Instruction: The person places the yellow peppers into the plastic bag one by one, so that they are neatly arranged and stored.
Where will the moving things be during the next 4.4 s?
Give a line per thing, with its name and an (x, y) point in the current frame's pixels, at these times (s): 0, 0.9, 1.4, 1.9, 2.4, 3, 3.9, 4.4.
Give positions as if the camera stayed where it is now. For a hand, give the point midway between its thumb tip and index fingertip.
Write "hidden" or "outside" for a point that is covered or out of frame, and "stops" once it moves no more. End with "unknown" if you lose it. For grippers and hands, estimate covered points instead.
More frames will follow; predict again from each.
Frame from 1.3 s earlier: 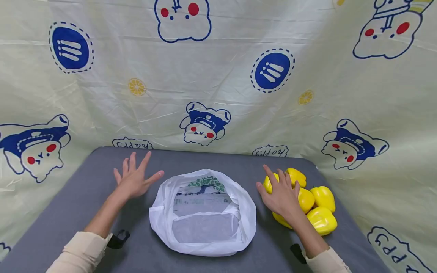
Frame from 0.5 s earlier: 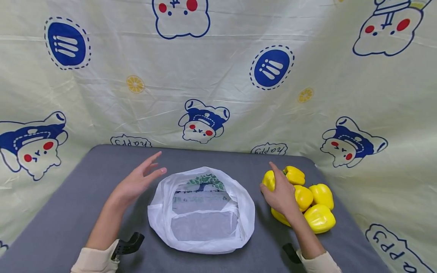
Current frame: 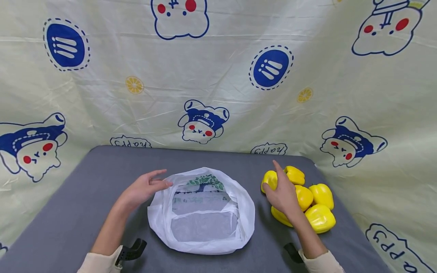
yellow bell pepper: (283, 215) (283, 215) (283, 215) (283, 215) (284, 210) (282, 209) (264, 187) (248, 181)
left hand: (178, 176) (173, 187) (173, 187) (172, 186) (173, 187) (172, 187) (173, 186) (174, 184)
right hand: (277, 171) (280, 180) (285, 195) (287, 204) (288, 210) (285, 208) (269, 183) (255, 177)

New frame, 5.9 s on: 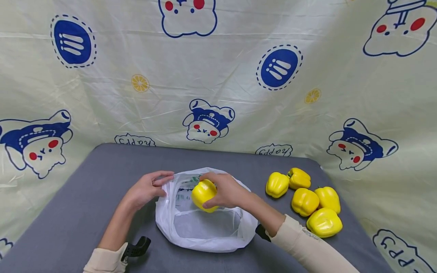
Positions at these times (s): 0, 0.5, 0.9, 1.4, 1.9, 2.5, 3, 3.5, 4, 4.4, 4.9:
yellow bell pepper: (206, 196) (193, 195) (190, 197) stops
right hand: (209, 192) (198, 191) (194, 192) (194, 194) (198, 195) (196, 194) (195, 193) (199, 191) (222, 187) (247, 185) (278, 186)

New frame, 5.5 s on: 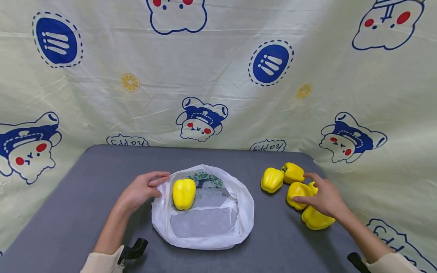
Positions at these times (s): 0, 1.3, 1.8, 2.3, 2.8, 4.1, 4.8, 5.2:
yellow bell pepper: (318, 217) (318, 215) (317, 215) (317, 215) (316, 215) (322, 204) (295, 183) (273, 174)
right hand: (304, 186) (321, 205) (320, 206) (320, 208) (318, 207) (323, 197) (293, 179) (274, 169)

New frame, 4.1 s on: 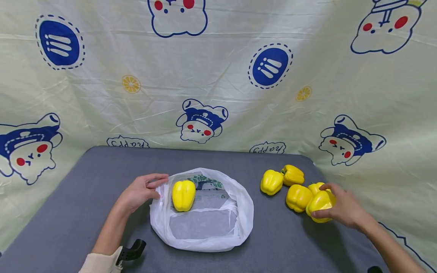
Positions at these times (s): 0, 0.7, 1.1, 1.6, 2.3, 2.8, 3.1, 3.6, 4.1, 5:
yellow bell pepper: (321, 206) (294, 185) (272, 176) (252, 173) (223, 184) (212, 197) (211, 198) (207, 195) stops
right hand: (322, 199) (293, 181) (274, 171) (255, 169) (227, 181) (216, 195) (214, 197) (210, 193) stops

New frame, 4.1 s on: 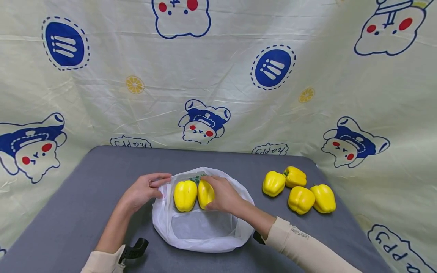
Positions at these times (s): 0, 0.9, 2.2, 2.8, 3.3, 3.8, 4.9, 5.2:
right hand: (211, 192) (209, 193) (210, 192) (221, 185) (242, 177) (262, 172) (296, 182) (300, 187)

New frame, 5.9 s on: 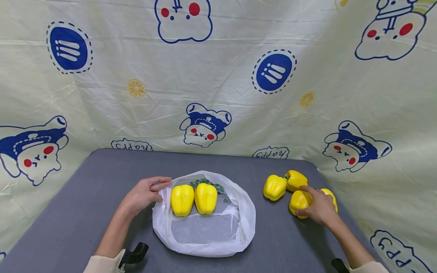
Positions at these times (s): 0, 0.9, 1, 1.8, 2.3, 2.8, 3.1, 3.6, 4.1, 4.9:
yellow bell pepper: (301, 205) (301, 205) (301, 205) (300, 202) (287, 193) (283, 188) (273, 186) (249, 188) (233, 198) (228, 203)
right hand: (304, 198) (305, 199) (305, 200) (303, 197) (290, 189) (284, 183) (275, 181) (253, 185) (237, 197) (233, 202)

